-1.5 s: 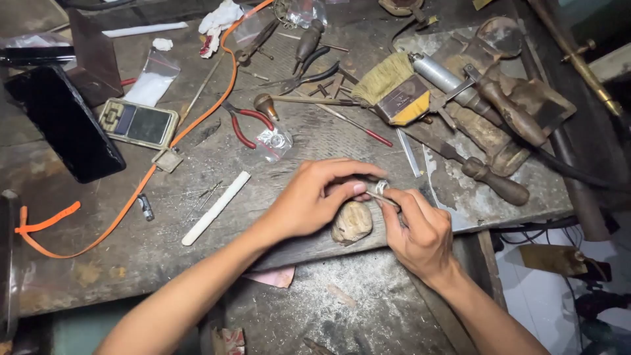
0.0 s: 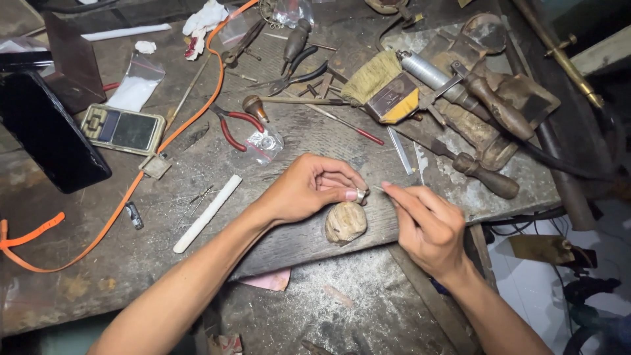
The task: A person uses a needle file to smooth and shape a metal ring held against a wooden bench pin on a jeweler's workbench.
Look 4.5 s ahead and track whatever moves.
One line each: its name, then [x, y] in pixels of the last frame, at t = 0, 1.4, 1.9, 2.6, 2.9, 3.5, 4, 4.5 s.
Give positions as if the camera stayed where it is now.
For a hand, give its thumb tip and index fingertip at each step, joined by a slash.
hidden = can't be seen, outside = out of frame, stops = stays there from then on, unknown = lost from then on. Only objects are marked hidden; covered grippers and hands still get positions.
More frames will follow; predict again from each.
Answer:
thin metal needle file: [385, 194] [367, 203] stops
right hand: [400, 195]/[386, 192] [380, 206]/[364, 203] [378, 202]/[363, 200] [381, 199]/[366, 197] [381, 201]/[368, 201] stops

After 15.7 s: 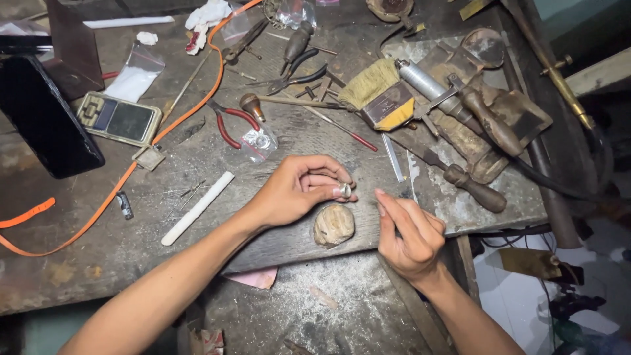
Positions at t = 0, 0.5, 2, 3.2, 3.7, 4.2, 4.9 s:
left hand: [344, 191]/[350, 177] [349, 201]/[356, 185] [341, 197]/[346, 190] [339, 197]/[346, 192] [337, 200]/[343, 196] [340, 199]/[346, 193] [343, 195]/[352, 189]
right hand: [383, 201]/[376, 196] [374, 209]/[362, 208] [369, 208]/[359, 208] stops

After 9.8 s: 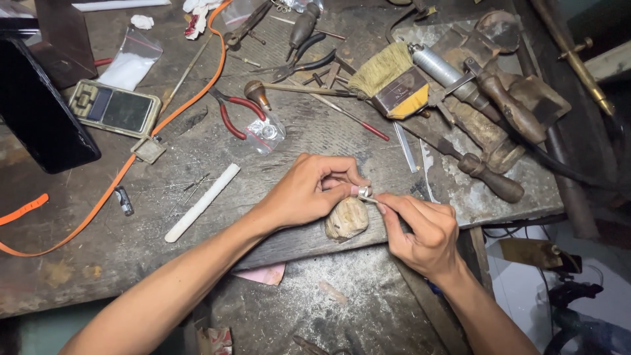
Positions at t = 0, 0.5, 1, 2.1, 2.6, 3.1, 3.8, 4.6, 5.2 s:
silver ring: [364, 192] [363, 190] [364, 193] [364, 194] [364, 192] [363, 185] [361, 177] [363, 193] [364, 193]
thin metal needle file: [374, 200] [374, 199] [375, 195] [374, 197] [385, 194] [396, 191] [389, 191] [373, 199] [374, 198]
left hand: [353, 190]/[360, 186] [351, 192]/[361, 187] [354, 190]/[367, 184] [353, 190]/[366, 183] [358, 190]/[371, 180] [357, 187]/[366, 170] [354, 181]/[365, 167] [358, 194]/[365, 183] [359, 191]/[366, 183]
right hand: [380, 200]/[372, 204] [382, 201]/[373, 205] [383, 197]/[374, 200] [382, 198]/[372, 202] [405, 199]/[399, 192] [407, 192]/[398, 191] [397, 189]/[389, 188] [382, 200]/[372, 201] [382, 199]/[373, 201]

